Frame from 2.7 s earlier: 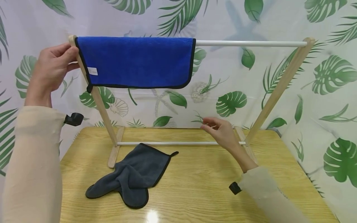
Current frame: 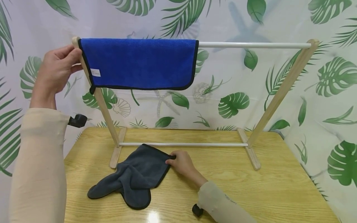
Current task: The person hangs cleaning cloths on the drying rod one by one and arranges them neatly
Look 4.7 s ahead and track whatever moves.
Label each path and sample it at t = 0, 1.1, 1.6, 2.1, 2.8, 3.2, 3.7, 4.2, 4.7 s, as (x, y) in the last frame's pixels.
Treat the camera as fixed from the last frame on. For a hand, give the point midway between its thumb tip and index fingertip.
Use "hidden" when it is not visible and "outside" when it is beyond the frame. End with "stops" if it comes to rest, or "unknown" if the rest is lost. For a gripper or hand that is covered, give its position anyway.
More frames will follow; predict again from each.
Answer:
dark gray cleaning cloth: (137, 175) (167, 171) (198, 159) (218, 143) (233, 121) (245, 103) (255, 82) (251, 80) (250, 77)
right hand: (173, 157) (193, 135) (209, 121) (226, 109) (250, 82) (261, 59) (265, 33) (267, 33) (270, 38)

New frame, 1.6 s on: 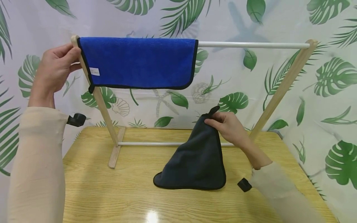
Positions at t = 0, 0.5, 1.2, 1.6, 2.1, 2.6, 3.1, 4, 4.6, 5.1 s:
dark gray cleaning cloth: (198, 159) (218, 144) (233, 121) (246, 103) (255, 82) (251, 80) (250, 77) (251, 80) stops
left hand: (97, 52) (97, 52) (97, 52) (97, 52) (97, 52) (97, 52) (97, 52) (91, 49) (127, 72) (182, 101)
right hand: (209, 121) (225, 109) (250, 83) (261, 59) (265, 33) (267, 34) (269, 39) (272, 41) stops

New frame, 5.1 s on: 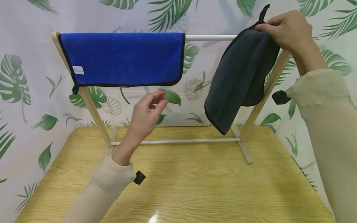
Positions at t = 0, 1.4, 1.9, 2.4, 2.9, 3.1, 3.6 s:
dark gray cleaning cloth: (242, 76) (242, 77) (242, 77) (240, 77) (232, 80) (229, 80) (218, 76)
left hand: (173, 98) (207, 109) (211, 106) (209, 102) (201, 99) (200, 94) (191, 64)

